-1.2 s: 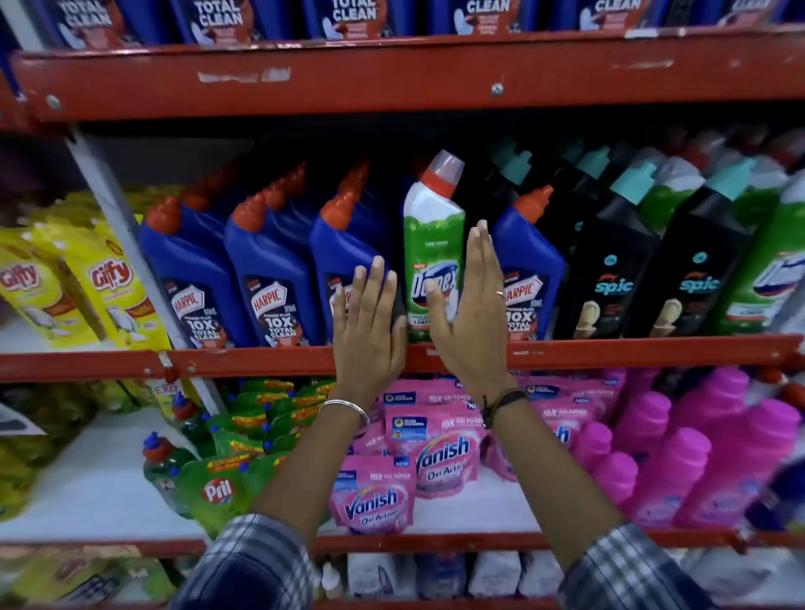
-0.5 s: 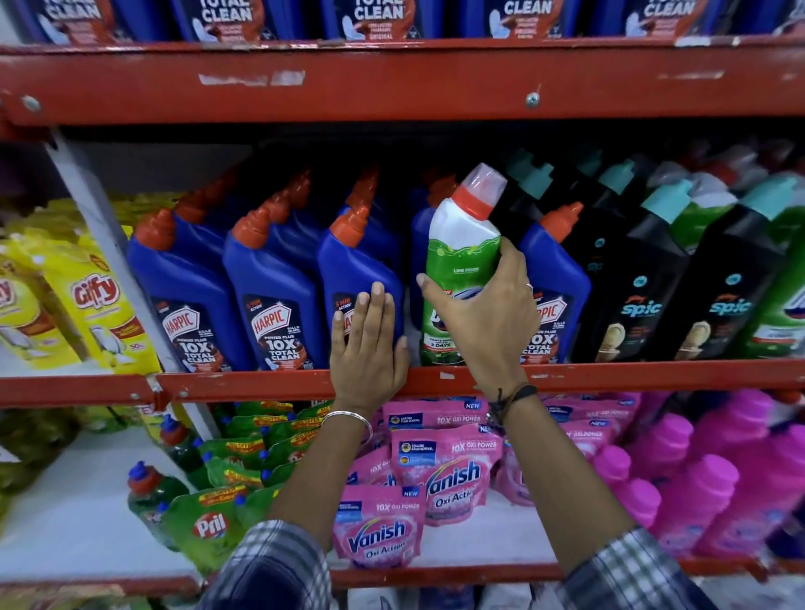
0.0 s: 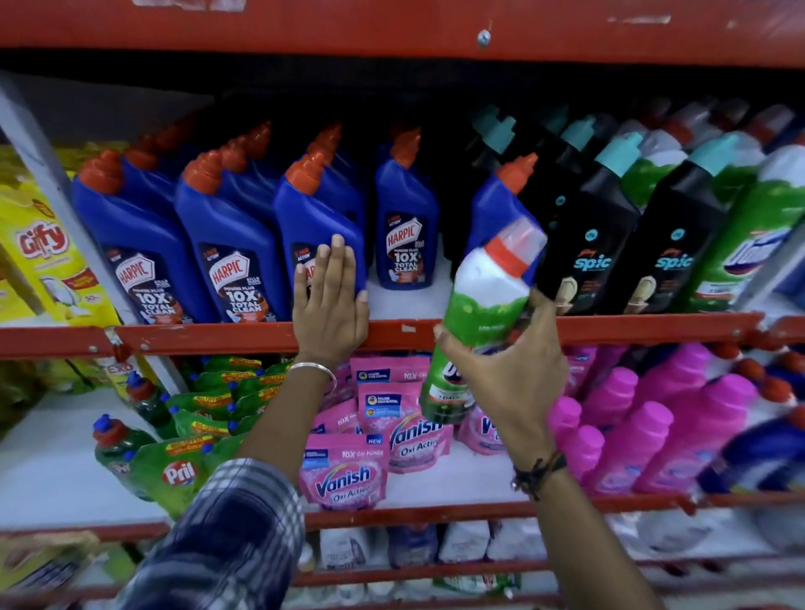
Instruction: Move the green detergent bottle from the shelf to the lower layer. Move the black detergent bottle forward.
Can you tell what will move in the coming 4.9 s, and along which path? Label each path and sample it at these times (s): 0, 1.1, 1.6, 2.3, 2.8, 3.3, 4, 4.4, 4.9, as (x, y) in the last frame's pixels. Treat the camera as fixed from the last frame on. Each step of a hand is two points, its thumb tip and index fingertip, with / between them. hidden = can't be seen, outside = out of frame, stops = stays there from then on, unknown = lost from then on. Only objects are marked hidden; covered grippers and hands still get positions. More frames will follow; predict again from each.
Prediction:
green Domex bottle with white top: (478, 325) (460, 438) stops
blue Harpic bottle with orange cap: (501, 226) (501, 226) (504, 241) (431, 233) (410, 239) (414, 246) stops
black Spic bottle with teal cap: (673, 235) (673, 235) (673, 235) (673, 235) (673, 235) (673, 235) (672, 232) (692, 270) (548, 228)
right hand: (438, 331)/(510, 292) (432, 445)/(482, 416) (463, 273)/(543, 252) (390, 261)/(476, 235) (373, 270)/(460, 238) (468, 271)/(514, 256) (624, 256)/(712, 245) (623, 266)/(730, 267) (491, 258)/(583, 229)

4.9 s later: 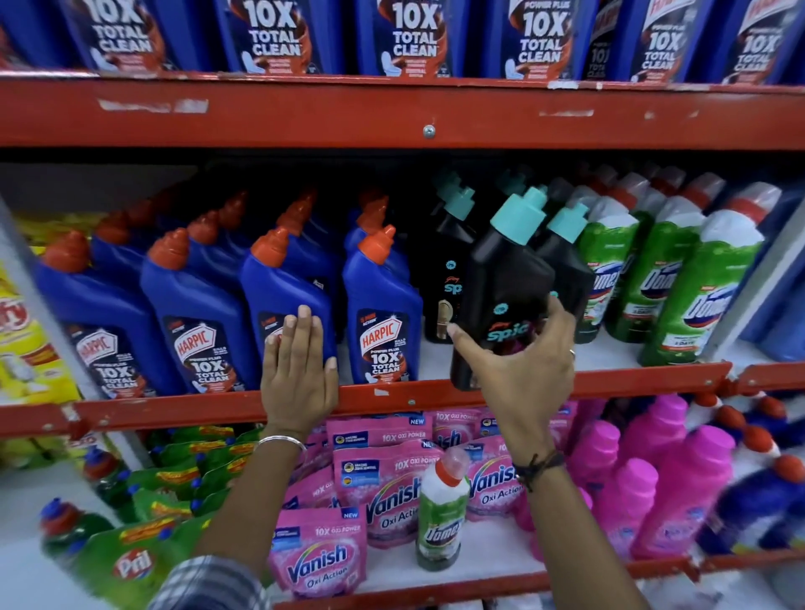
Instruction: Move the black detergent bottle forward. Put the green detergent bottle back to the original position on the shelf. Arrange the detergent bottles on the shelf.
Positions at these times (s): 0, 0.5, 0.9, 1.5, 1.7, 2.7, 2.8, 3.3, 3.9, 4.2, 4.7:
green Domex bottle with white top: (441, 511) (441, 511) (441, 511) (441, 511) (441, 505) (572, 362) (612, 328) (647, 258) (645, 282) (644, 282) (655, 285)
black Spic bottle with teal cap: (506, 296) (469, 296) (470, 293) (468, 297) stops
left hand: (327, 351)/(308, 311) (328, 353)/(308, 313) (327, 353)/(309, 311) (326, 351)/(308, 312) (324, 351)/(305, 313) (323, 353)/(304, 315) (325, 351)/(305, 313) (326, 351)/(306, 313) (326, 352)/(307, 312) (329, 351)/(309, 309) (390, 256)/(373, 229)
right hand: (453, 325)/(541, 294) (429, 320)/(508, 295) (427, 318)/(510, 297) (444, 456)/(487, 445) (413, 515)/(467, 489) (531, 386)/(579, 376) (566, 350)/(616, 347) (605, 271)/(653, 284) (605, 291)/(655, 312) (613, 290)/(674, 290) (460, 230)/(479, 210)

